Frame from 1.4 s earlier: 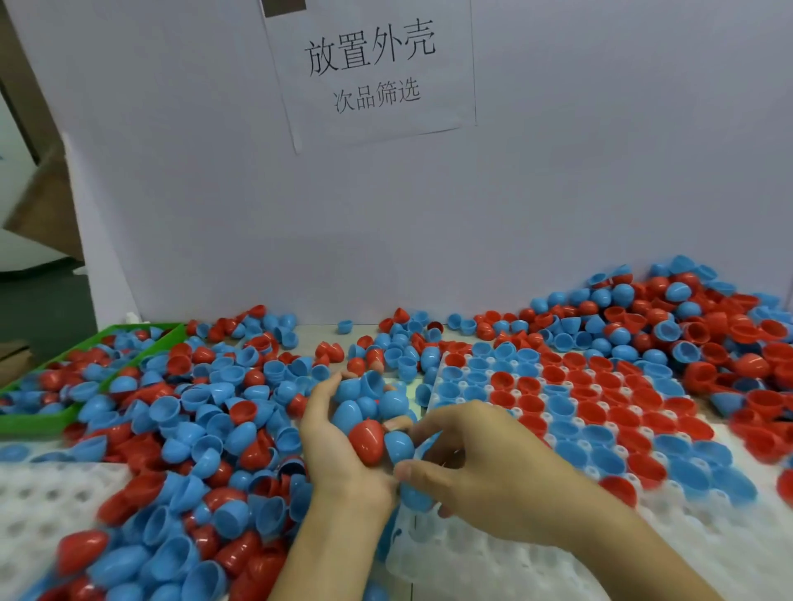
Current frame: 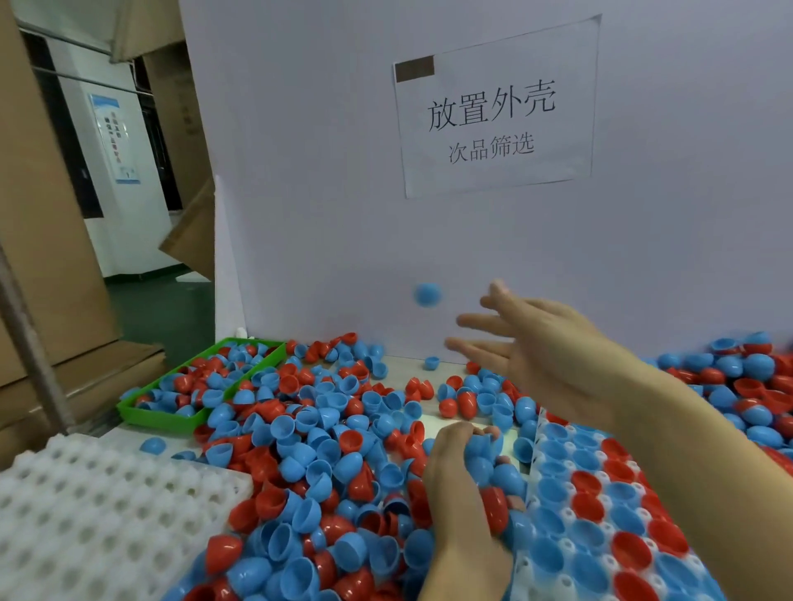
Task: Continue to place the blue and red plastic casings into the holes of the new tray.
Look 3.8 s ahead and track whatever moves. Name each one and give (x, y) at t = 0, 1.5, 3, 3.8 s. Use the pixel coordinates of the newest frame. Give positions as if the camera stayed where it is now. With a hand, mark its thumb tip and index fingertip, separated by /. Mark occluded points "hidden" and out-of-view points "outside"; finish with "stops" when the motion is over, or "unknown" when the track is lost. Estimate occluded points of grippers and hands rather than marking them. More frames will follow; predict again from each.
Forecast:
handful of blue and red casings: (493, 481) (481, 470) (509, 485) (606, 459)
blue plastic casing: hidden (559, 465) (668, 435) outside
left hand: (478, 421)/(493, 441) (459, 415)/(485, 431) (507, 430)/(526, 439) (609, 391)/(623, 407)
right hand: (483, 297)/(471, 299) (545, 465)/(538, 419) (650, 429)/(641, 384) outside

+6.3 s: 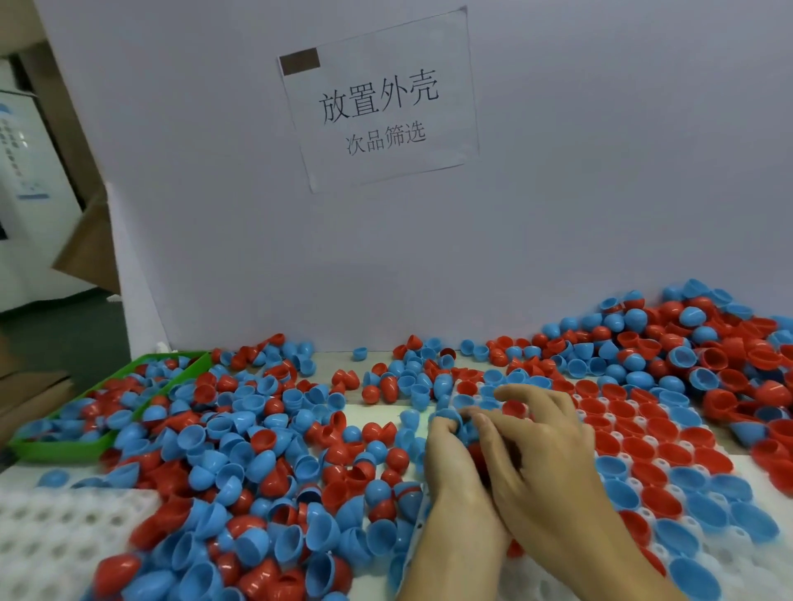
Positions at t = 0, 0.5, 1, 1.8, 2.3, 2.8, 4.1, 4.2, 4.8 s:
handful of blue and red casings: hidden hidden hidden (419, 372) (401, 364) (378, 354) (440, 416) (446, 419) (449, 430)
right hand: (477, 417)/(458, 412) (482, 410)/(444, 398) unknown

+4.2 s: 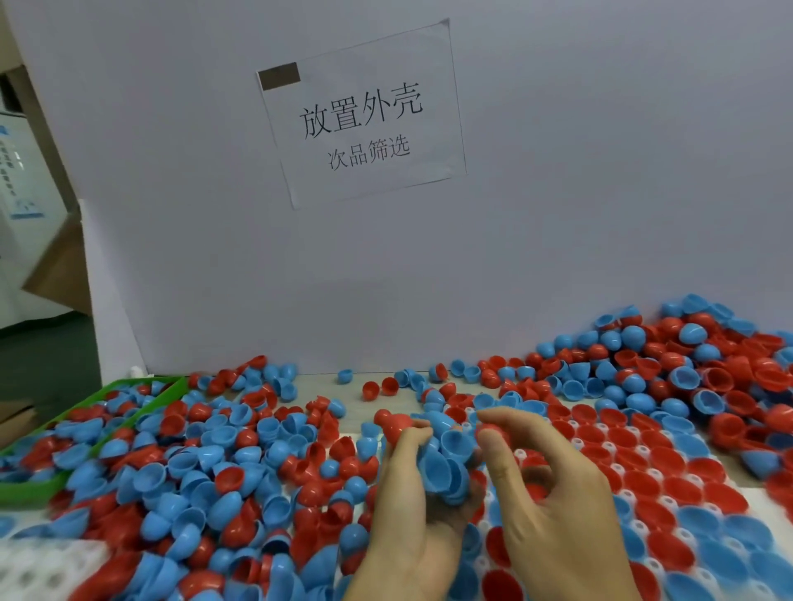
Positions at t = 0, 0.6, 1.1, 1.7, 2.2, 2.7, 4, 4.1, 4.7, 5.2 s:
handful of blue and red casings: (434, 459) (436, 475) hidden hidden (466, 477) (468, 490) (493, 502) (488, 498) (479, 498) (477, 497)
pair of blue casings: hidden hidden hidden hidden (495, 428) (509, 471) outside outside outside outside
right hand: (480, 444)/(465, 422) (448, 466)/(428, 433) unknown

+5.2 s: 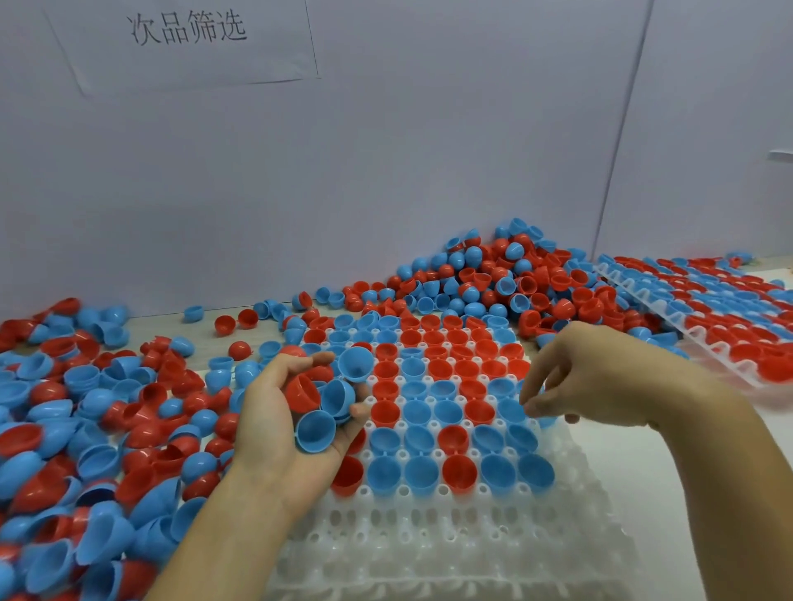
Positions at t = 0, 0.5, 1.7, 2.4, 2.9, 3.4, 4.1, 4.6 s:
handful of blue and red casings: (322, 397) (322, 397) (322, 406) (343, 411) (309, 399) (308, 405) (308, 404) (313, 400)
pair of blue casings: hidden hidden (363, 350) (341, 372) (390, 327) (556, 416) (544, 462) (544, 462)
left hand: (327, 354)/(338, 352) (326, 353)/(341, 350) (336, 357)/(347, 358) (363, 353)/(379, 359) (315, 343)/(328, 339) (315, 347)/(327, 339) (316, 348)/(330, 342) (322, 344)/(347, 325)
right hand: (513, 410)/(514, 410) (501, 387)/(498, 380) (391, 362)/(376, 347) (355, 372)/(348, 370) (424, 335)/(427, 303) (548, 424)/(558, 405) (571, 455)/(552, 452) (453, 356)/(441, 351)

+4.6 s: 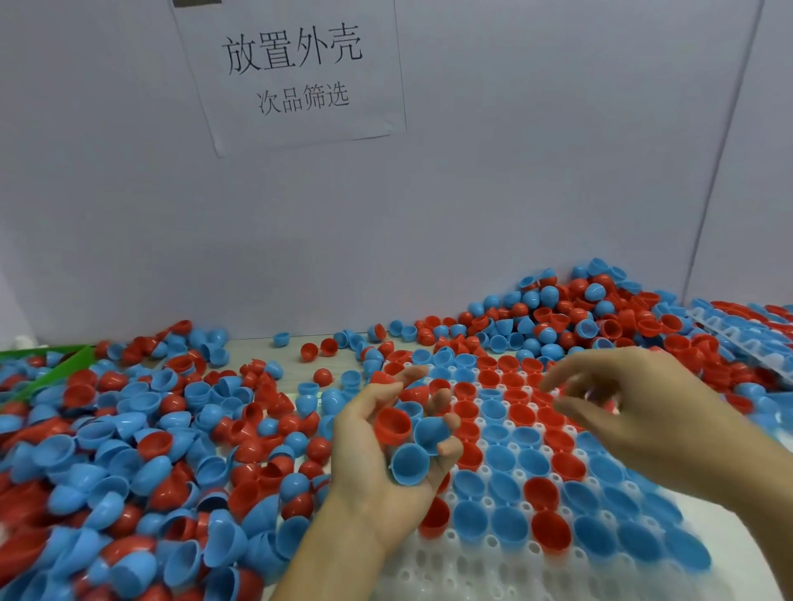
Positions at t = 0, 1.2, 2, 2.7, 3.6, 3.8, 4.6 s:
handful of blue and red casings: (409, 436) (409, 440) (322, 451) (310, 448) (335, 441) (344, 456) (365, 456)
pair of blue casings: hidden (443, 400) (368, 514) (348, 599) (369, 589) stops
left hand: (420, 383)/(440, 365) (413, 393)/(438, 387) (308, 376)/(335, 397) (298, 384)/(326, 400) (324, 378)/(357, 386) (345, 383)/(389, 390) (381, 397)/(427, 401)
right hand: (545, 404)/(535, 398) (441, 401)/(430, 387) (364, 490)/(382, 508) (367, 556)/(372, 549) (329, 458)/(344, 432) (328, 462)/(320, 440) (370, 401)/(347, 398)

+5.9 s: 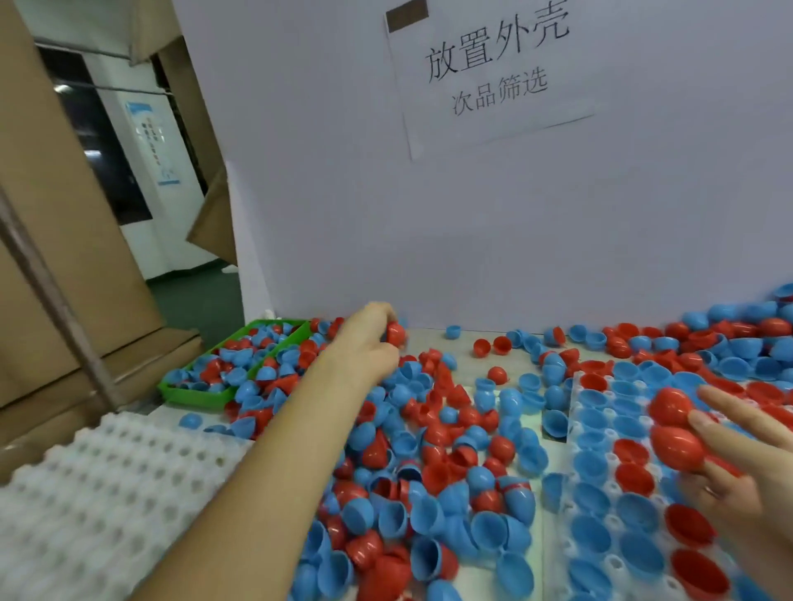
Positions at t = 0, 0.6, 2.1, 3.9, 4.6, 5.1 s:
pair of red casings: (674, 429) (651, 425) (675, 500) outside stops
pair of blue casings: hidden hidden hidden hidden (509, 357) (676, 411)
left hand: (396, 331)/(395, 321) (282, 329)/(254, 309) (644, 478)/(701, 413) (505, 367)/(507, 351) (505, 339)/(521, 334) (647, 404)/(658, 379)
right hand: (720, 446)/(700, 397) (644, 418)/(644, 386) (674, 498)/(664, 490) (625, 547)/(653, 579) (665, 460)/(637, 454) (676, 425)/(661, 411)

